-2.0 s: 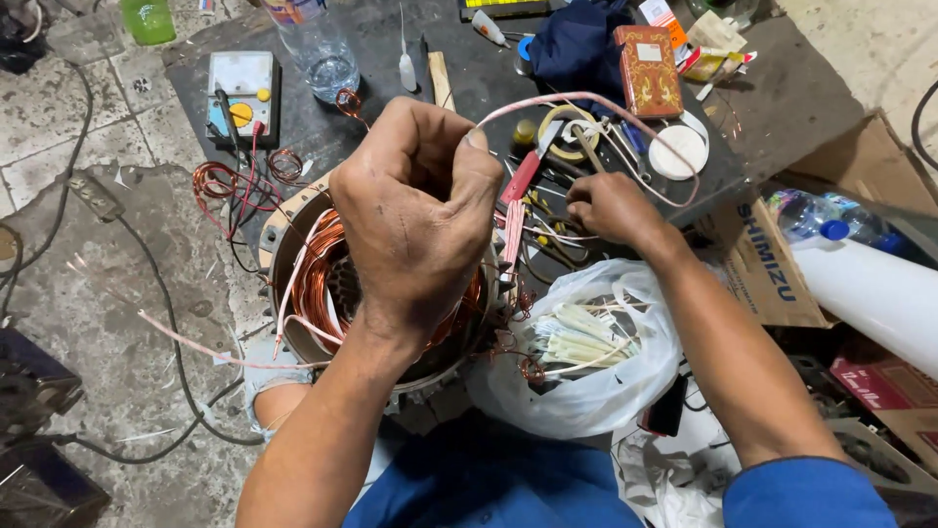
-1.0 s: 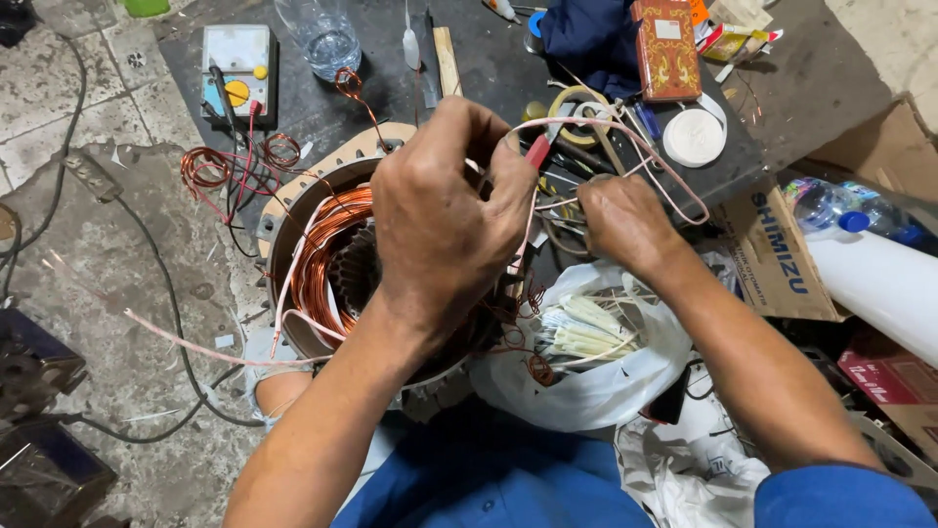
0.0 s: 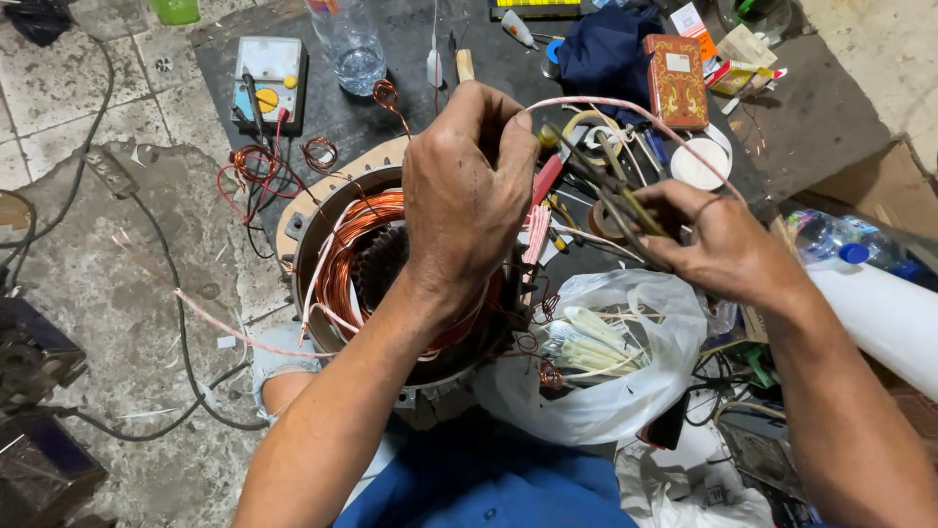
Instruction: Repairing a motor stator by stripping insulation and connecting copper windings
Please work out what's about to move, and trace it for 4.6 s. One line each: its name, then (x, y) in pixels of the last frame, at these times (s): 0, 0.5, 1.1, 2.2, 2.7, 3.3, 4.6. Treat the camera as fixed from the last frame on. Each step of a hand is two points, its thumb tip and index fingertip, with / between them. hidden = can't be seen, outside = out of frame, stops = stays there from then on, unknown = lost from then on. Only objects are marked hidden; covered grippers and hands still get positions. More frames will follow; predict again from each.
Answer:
pink insulated wire: (594, 100) (594, 139) (584, 189) (583, 233) (583, 233) (484, 174) (549, 219)
large dark metal scissors: (613, 194) (629, 233) (588, 246) (550, 241) hidden hidden (579, 184)
left hand: (522, 122)/(520, 140) (535, 147)/(539, 160) (532, 193)/(541, 198) (392, 236)/(377, 218) (441, 182)/(438, 143) (538, 160)/(538, 144) (586, 199)/(598, 191)
right hand: (646, 246)/(632, 213) (608, 288)/(598, 273) (553, 276)/(584, 266) (553, 277)/(557, 271) (567, 199)/(570, 194) (556, 159)/(581, 158) (629, 214)/(604, 178)

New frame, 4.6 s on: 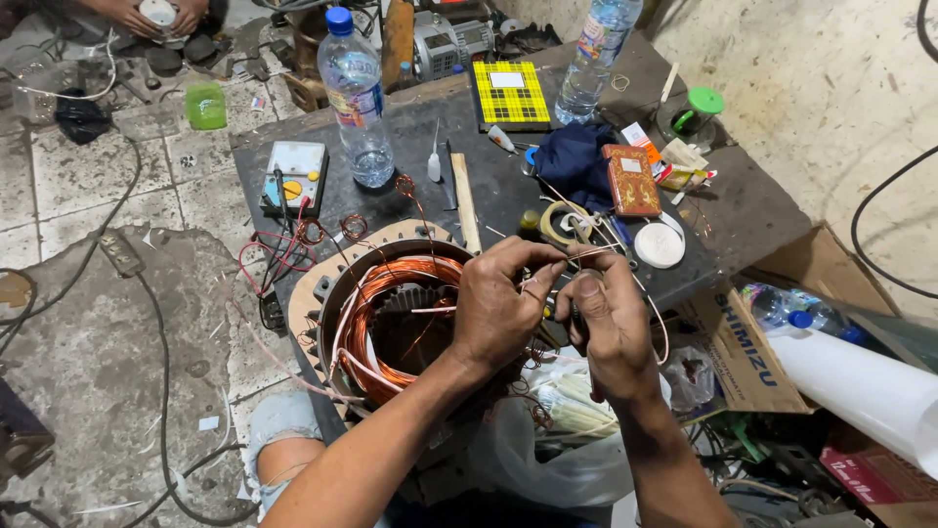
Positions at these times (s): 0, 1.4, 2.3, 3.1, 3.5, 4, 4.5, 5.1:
pink insulated wire: (528, 287) (553, 314) (526, 292) (528, 295) (525, 294) (535, 295) (541, 312) (545, 314)
red utility knife: (583, 326) (610, 347) (628, 304) (638, 313) (603, 290) (600, 285) (604, 233) (579, 252)
left hand: (556, 264)/(564, 259) (568, 284)/(576, 283) (558, 278)/(563, 276) (558, 283)/(562, 282) (558, 274)/(564, 268) (557, 275)/(561, 270) (557, 276)/(562, 273) (556, 290)/(564, 274)
right hand: (589, 276)/(569, 251) (599, 285)/(580, 277) (631, 285)/(611, 257) (704, 250)/(686, 242) (605, 258)/(595, 270) (638, 238)/(609, 234) (617, 291)/(578, 271) (579, 287)/(567, 273)

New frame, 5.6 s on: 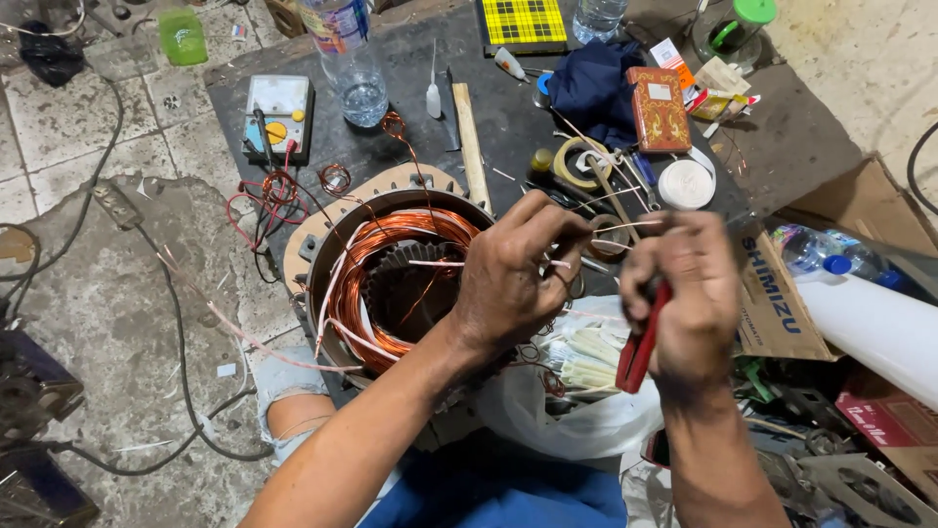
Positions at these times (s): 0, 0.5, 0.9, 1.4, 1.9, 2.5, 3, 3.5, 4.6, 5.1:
pink insulated wire: (560, 264) (551, 253) (551, 259) (557, 263) (577, 259) (573, 260) (584, 248) (600, 244) (612, 239) (613, 239)
red utility knife: (643, 334) (605, 277) (634, 311) (602, 340) (629, 328) (656, 317) (605, 299) (618, 299) (637, 296) (637, 300)
left hand: (579, 235)/(584, 232) (578, 245)/(587, 241) (576, 246)/(585, 244) (578, 252)/(580, 242) (583, 249)/(580, 240) (580, 265)/(580, 251) (578, 249)/(585, 244) (581, 248)/(588, 239) (589, 249)/(597, 237) (585, 255)/(598, 241)
right hand: (690, 230)/(667, 216) (599, 264)/(599, 230) (677, 242)/(649, 218) (606, 256)/(602, 233) (676, 257)/(700, 218) (680, 236)/(670, 254) (626, 278)/(623, 235) (645, 264)/(630, 277) (658, 265)/(654, 272) (658, 276)/(647, 253)

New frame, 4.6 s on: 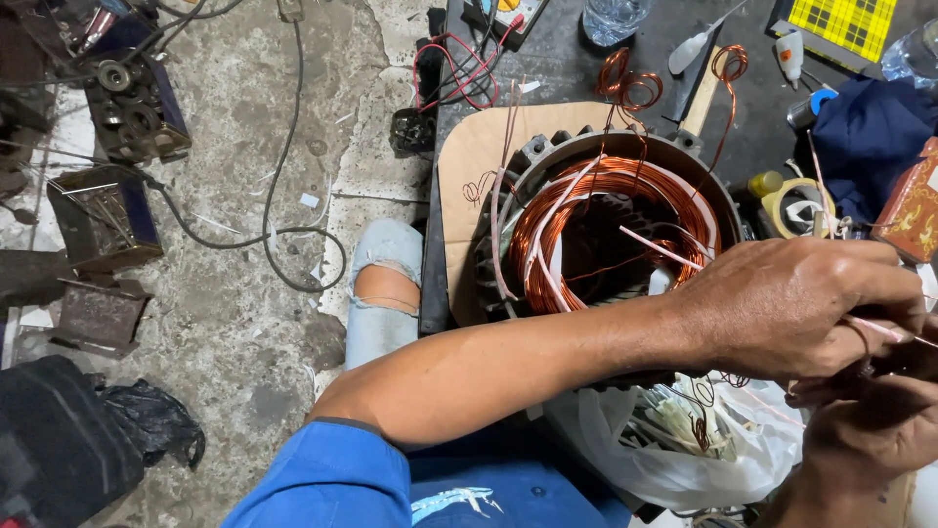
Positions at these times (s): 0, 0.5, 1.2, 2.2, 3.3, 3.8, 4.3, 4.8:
pink insulated wire: (875, 327) (874, 327) (876, 327) (867, 321) (810, 322) (828, 329) (844, 331) (837, 334)
red utility knife: (828, 389) (825, 392) (822, 395) (839, 398) (835, 370) (816, 395) (912, 439) (844, 413)
left hand: (884, 334)/(896, 325) (864, 334)/(893, 329) (887, 334)/(890, 328) (870, 330)/(885, 325) (852, 342)/(852, 340) (846, 341)/(852, 336) (861, 339)/(867, 335) (849, 344)/(855, 341)
right hand: (883, 374)/(871, 378) (874, 385)/(875, 354) (911, 396)/(869, 344) (894, 413)/(920, 329) (886, 377)/(889, 352) (904, 401)/(895, 349) outside (850, 369)/(881, 383)

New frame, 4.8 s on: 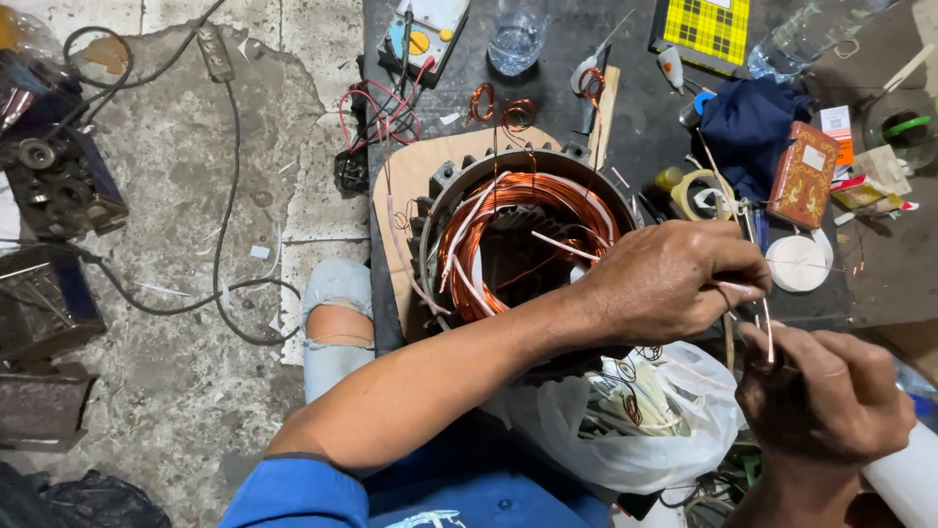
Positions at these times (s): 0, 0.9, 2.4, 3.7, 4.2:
pink insulated wire: (736, 287) (710, 280) (719, 283) (703, 285) (716, 282)
red utility knife: (765, 359) (728, 317) hidden (729, 314) (765, 342)
right hand: (764, 320)/(788, 327) (746, 316)/(756, 291) (891, 341)/(909, 296) (735, 310)/(744, 286) (817, 327)/(789, 288)

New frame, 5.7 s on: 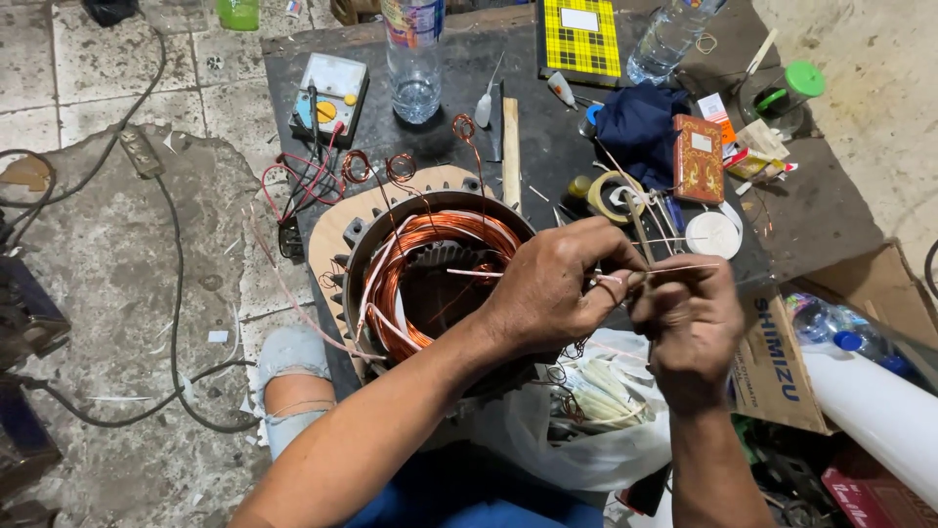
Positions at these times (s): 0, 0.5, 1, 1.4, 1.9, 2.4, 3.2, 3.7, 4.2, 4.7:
pink insulated wire: (613, 276) (615, 280) (618, 273) (622, 276) (644, 269) (640, 269) (644, 271) (626, 264) (606, 273) (615, 272)
red utility knife: (648, 305) (649, 310) (679, 300) (673, 327) (669, 327) (649, 319) (660, 322) (722, 355) (633, 304) (692, 346)
right hand: (676, 284)/(678, 266) (671, 286)/(670, 266) (678, 295)/(681, 254) (650, 294)/(671, 293) (695, 316)/(679, 262) (675, 314)/(699, 274) (695, 296)/(705, 271) (777, 308)/(780, 296) (645, 284)/(649, 260) (789, 290)/(757, 263)

